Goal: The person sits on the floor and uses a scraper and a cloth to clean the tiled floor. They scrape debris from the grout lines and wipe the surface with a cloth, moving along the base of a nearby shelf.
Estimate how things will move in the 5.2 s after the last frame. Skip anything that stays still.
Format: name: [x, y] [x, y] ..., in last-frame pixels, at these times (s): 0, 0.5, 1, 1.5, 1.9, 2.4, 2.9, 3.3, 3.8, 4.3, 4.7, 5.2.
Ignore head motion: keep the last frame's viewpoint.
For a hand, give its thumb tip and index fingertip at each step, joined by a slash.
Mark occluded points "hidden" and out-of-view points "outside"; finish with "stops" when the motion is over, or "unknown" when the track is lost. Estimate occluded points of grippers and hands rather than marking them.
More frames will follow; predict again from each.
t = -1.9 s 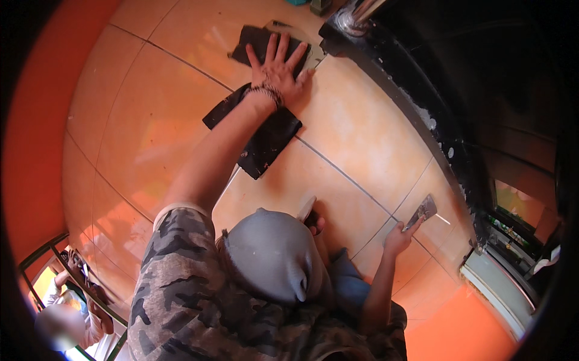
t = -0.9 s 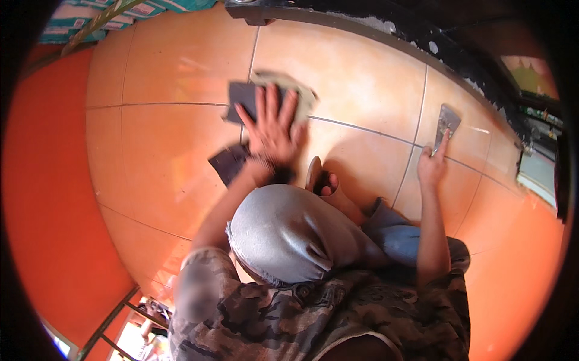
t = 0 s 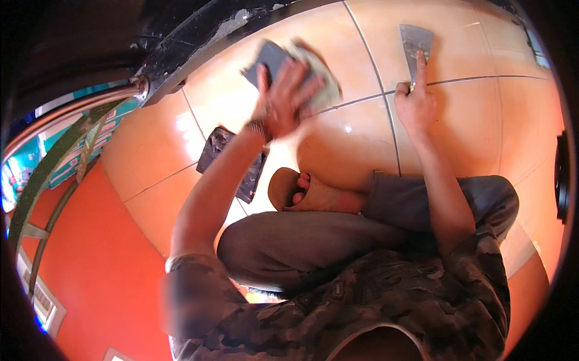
metal scraper: [416, 56] [407, 52] [409, 52] [420, 47] [402, 40] [400, 45] [399, 51] [386, 44] [392, 46] [391, 42] [377, 48] [370, 69]
dark grey sheet with pale green cloth: [289, 74] [293, 67] [297, 79] [297, 87] [288, 81] [297, 93] [316, 112] stops
left hand: [313, 111]/[316, 79] [314, 89]/[309, 55] [329, 104]/[319, 66] [327, 120]/[313, 76] [317, 109]/[304, 68] [350, 109]/[312, 65] [259, 142]/[235, 117] [296, 283]/[293, 274] [324, 239]/[318, 230] [305, 259]/[298, 253] [262, 291]/[253, 286] [259, 179]/[243, 161]
right hand: [405, 86]/[418, 52] [393, 76]/[408, 48] [392, 72]/[407, 45] [392, 82]/[412, 51] [373, 72]/[393, 43] [374, 87]/[378, 45] [374, 90]/[393, 51] [359, 82]/[375, 45] [357, 83]/[376, 47] [355, 83]/[376, 47] [362, 82]/[366, 45] [369, 103]/[364, 78]

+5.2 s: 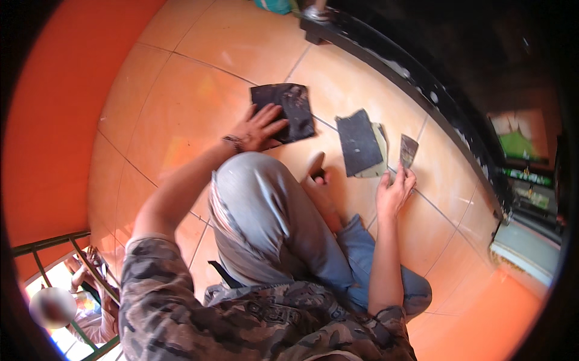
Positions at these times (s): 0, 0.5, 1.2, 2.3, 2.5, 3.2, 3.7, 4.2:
dark grey sheet with pale green cloth: [362, 143] [297, 84] [277, 30] [223, 67] [254, 36] [253, 26] [208, 61] [215, 34]
black cloth: [283, 114] [136, 108] [140, 103] [138, 110] [138, 111] [137, 127] [142, 126] [138, 117]
left hand: [272, 141]/[280, 118] [151, 121]/[141, 113] [153, 124]/[142, 116] [157, 123]/[145, 116] [156, 123]/[145, 119] [139, 142]/[122, 134] [149, 143]/[128, 133] [138, 135]/[126, 129]
right hand: [383, 172]/[395, 158] [291, 100]/[289, 79] [264, 45]/[269, 32] [220, 74]/[221, 56] [234, 54]/[237, 37] [238, 45]/[242, 30] [208, 67]/[207, 52] [206, 52]/[207, 37]

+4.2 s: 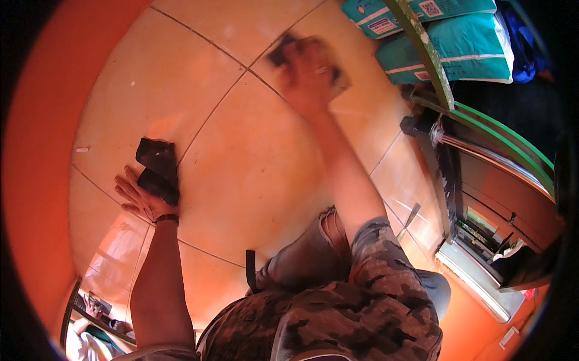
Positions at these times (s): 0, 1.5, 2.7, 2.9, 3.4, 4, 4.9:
dark grey sheet with pale green cloth: [308, 65] [311, 26] [308, 14] [302, 1] [313, 5] [323, 11] [311, 7]
black cloth: [158, 169] [155, 179] [157, 181] [158, 181] [158, 181] hidden hidden
right hand: [274, 78]/[281, 55] [286, 26]/[296, 7] [285, 17]/outside [274, 12]/outside [292, 11]/outside [298, 13]/outside [288, 9]/outside

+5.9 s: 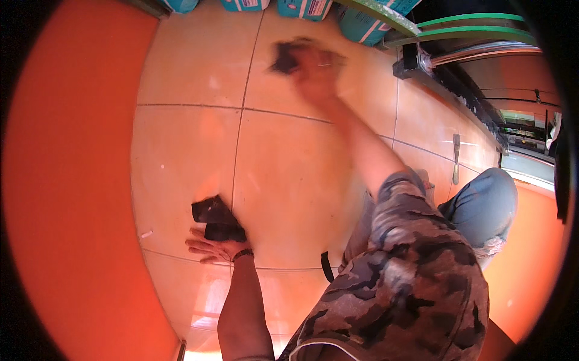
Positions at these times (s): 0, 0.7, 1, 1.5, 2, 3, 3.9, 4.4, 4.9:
dark grey sheet with pale green cloth: [305, 60] [316, 62] [337, 56] [285, 92] [254, 33] [239, 46] [230, 50] [212, 25] [223, 47]
black cloth: [217, 218] [217, 213] [218, 213] [215, 216] [227, 215] [227, 224] [226, 222] [231, 228] [235, 228]
left hand: [218, 223]/[191, 230] [227, 219]/[189, 225] [229, 220]/[189, 228] [218, 225]/[188, 232] [231, 220]/[195, 229] [227, 226]/[196, 233] [224, 222]/[195, 230] [226, 227]/[199, 234] [228, 228]/[201, 235]
right hand: [300, 70]/[299, 53] [315, 71]/[313, 55] [327, 68]/[328, 50] [292, 94]/[282, 73] [232, 61]/[230, 40] [232, 55]/[233, 33] [208, 61]/[221, 35] [194, 46]/[214, 17] [192, 62]/[222, 48]

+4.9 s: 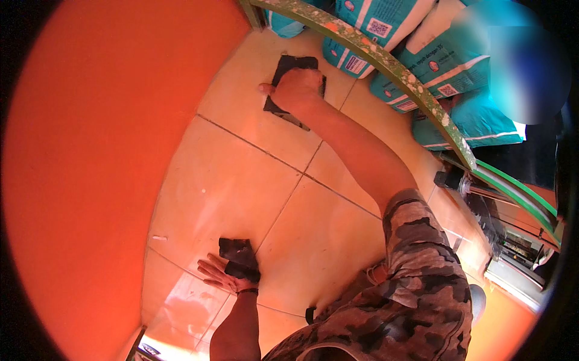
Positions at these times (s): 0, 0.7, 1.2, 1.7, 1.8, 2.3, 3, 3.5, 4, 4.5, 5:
dark grey sheet with pale green cloth: [294, 90] [280, 84] [263, 110] [290, 92] [294, 83] [286, 84] [293, 64] [293, 61] [269, 94] [277, 79] [281, 72]
right hand: [258, 93]/[291, 89] [273, 76]/[286, 57] [270, 95]/[288, 96] [271, 90]/[284, 63] [278, 76]/[298, 54] [271, 72]/[284, 57] [275, 60]/[301, 44] [277, 61]/[300, 43] [265, 86]/[282, 61] [266, 78]/[271, 53] [250, 76]/[256, 51]

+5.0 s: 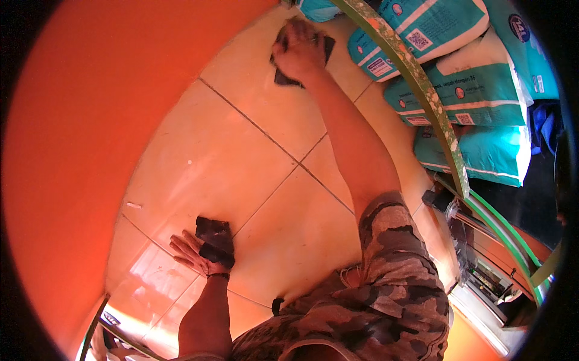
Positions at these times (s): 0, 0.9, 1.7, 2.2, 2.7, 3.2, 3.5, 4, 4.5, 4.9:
dark grey sheet with pale green cloth: [301, 54] [289, 46] [282, 54] [287, 53] [287, 55] [298, 57] [277, 71] [256, 79] [264, 78] [256, 95]
black cloth: [215, 241] [221, 242] [223, 242] [225, 240] [227, 237] [229, 236] [228, 237] [227, 237] hidden hidden
right hand: [268, 50]/[281, 27] [260, 39]/[272, 15] [260, 31]/[273, 13] [267, 35]/[273, 15] [269, 49]/[265, 31] [261, 58]/[256, 37] [248, 72]/[233, 51] [225, 82]/[216, 62] [231, 79]/[227, 58] [231, 99]/[223, 77]

